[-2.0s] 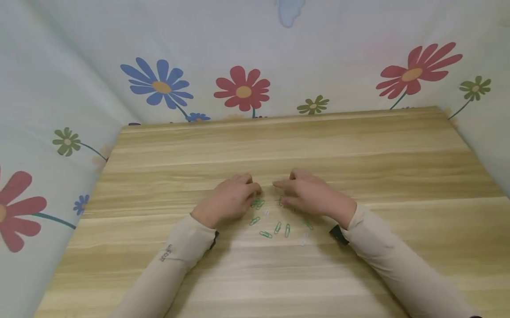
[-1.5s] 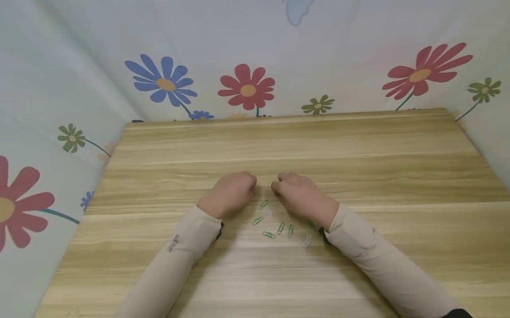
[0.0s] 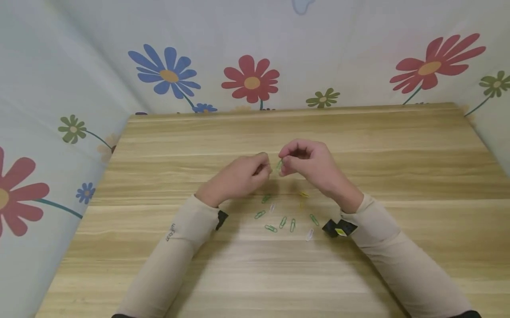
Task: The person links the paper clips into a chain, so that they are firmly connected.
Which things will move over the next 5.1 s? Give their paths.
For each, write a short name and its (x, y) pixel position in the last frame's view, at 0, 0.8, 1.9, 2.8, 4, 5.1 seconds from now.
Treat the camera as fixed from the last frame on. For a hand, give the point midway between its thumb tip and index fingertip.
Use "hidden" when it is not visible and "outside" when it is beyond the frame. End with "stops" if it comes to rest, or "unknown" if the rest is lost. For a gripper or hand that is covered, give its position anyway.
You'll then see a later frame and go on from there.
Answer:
green paper clip: (280, 163) (285, 153) (291, 151) (289, 153) (272, 144) (277, 154)
left hand: (262, 172) (268, 157) (271, 161) (279, 161) (259, 155) (263, 164)
right hand: (277, 159) (284, 148) (292, 143) (290, 148) (299, 193) (293, 186)

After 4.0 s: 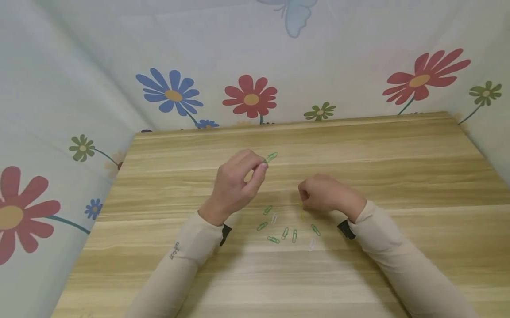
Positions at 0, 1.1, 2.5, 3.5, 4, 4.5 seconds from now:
green paper clip: hidden hidden hidden hidden (280, 206) (257, 188)
green paper clip: (272, 156) (276, 165) (282, 173) (282, 187) (282, 195) (257, 178)
yellow paper clip: hidden hidden (289, 171) (290, 179) (289, 181) (259, 164)
left hand: (260, 167) (263, 175) (270, 182) (288, 181) (281, 192) (256, 174)
right hand: (300, 202) (294, 196) (284, 171) (287, 175) (286, 176) (283, 173)

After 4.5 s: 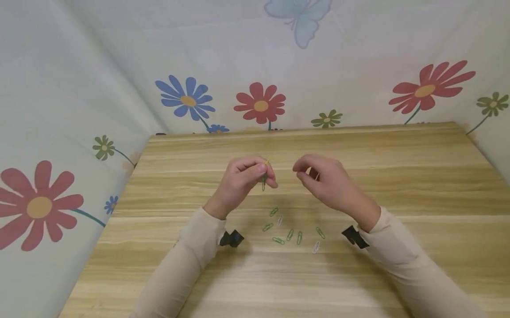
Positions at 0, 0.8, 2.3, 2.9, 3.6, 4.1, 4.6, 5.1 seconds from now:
green paper clip: (264, 185) (252, 176) hidden hidden (286, 202) (274, 198) hidden hidden
green paper clip: (265, 177) (254, 167) hidden hidden (286, 193) hidden hidden hidden
yellow paper clip: (267, 163) (259, 148) (282, 172) (285, 178) (289, 185) hidden hidden hidden
green paper clip: (274, 212) (274, 212) (289, 176) (293, 171) (291, 178) (283, 174) (253, 153) (251, 148)
left hand: (264, 173) (253, 163) (272, 180) (273, 189) (285, 183) (275, 184) (249, 164) (247, 160)
right hand: (290, 174) (271, 212) (289, 169) (296, 167) (292, 174) (287, 173) (275, 201) (264, 231)

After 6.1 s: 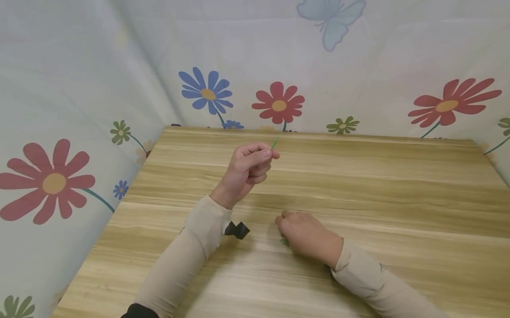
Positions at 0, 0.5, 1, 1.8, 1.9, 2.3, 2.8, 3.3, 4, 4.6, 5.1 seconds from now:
green paper clip: hidden hidden hidden hidden hidden hidden hidden hidden (301, 209) (271, 204) hidden
green paper clip: (274, 144) (278, 146) (293, 162) (303, 180) (304, 180) (303, 176) (302, 176) (305, 179) (305, 190) hidden hidden
green paper clip: (282, 218) (285, 213) (305, 180) (306, 174) (306, 175) (309, 172) (313, 170) (314, 172) (309, 181) (301, 176) (288, 160)
left hand: (268, 156) (270, 159) (283, 172) (287, 186) (288, 186) (286, 182) (286, 183) (289, 187) (304, 188) (294, 189) (282, 173)
right hand: (283, 229) (278, 212) (301, 179) (307, 173) (306, 174) (309, 171) (314, 168) (313, 168) (309, 178) (310, 174) (305, 195)

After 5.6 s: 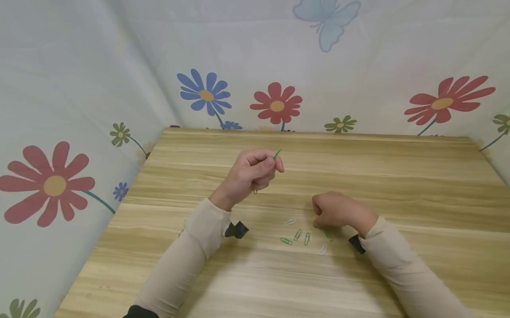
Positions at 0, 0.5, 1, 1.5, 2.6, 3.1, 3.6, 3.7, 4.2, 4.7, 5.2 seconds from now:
green paper clip: (277, 154) (277, 156) (282, 157) (291, 161) (305, 183) (303, 181) (299, 182) (300, 182) (302, 180) (301, 178) (307, 177)
yellow paper clip: (314, 215) (311, 213) (312, 196) (314, 173) (316, 181) (314, 181) (309, 181) (309, 180) (314, 179) (310, 177) (318, 173)
left hand: (272, 167) (271, 167) (276, 168) (284, 172) (292, 192) (290, 189) stops
right hand: (311, 217) (308, 217) (302, 205) (305, 177) (310, 181) (308, 181) (304, 181) (304, 182) (307, 179) (300, 178) (307, 175)

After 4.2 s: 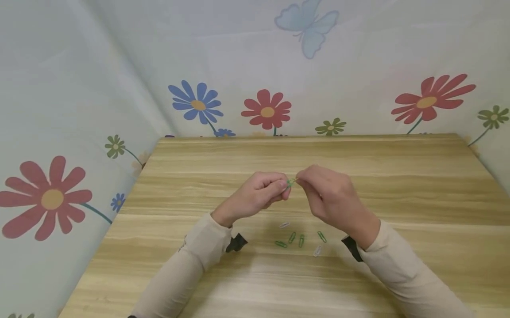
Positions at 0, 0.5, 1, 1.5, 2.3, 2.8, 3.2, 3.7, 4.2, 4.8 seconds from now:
green paper clip: hidden hidden hidden hidden hidden hidden hidden (261, 212) (250, 202) (259, 192)
yellow paper clip: (295, 180) (293, 179) (299, 175) (298, 175) (295, 173) (297, 176) (293, 181) (282, 173) (269, 160) (266, 150)
left hand: (280, 190) (277, 189) (280, 189) (281, 188) (283, 187) (275, 189) (285, 189) (277, 183) (262, 170) (261, 163)
right hand: (292, 181) (286, 180) (292, 178) (291, 179) (292, 176) (297, 177) (294, 181) (294, 176) (287, 212) (287, 233)

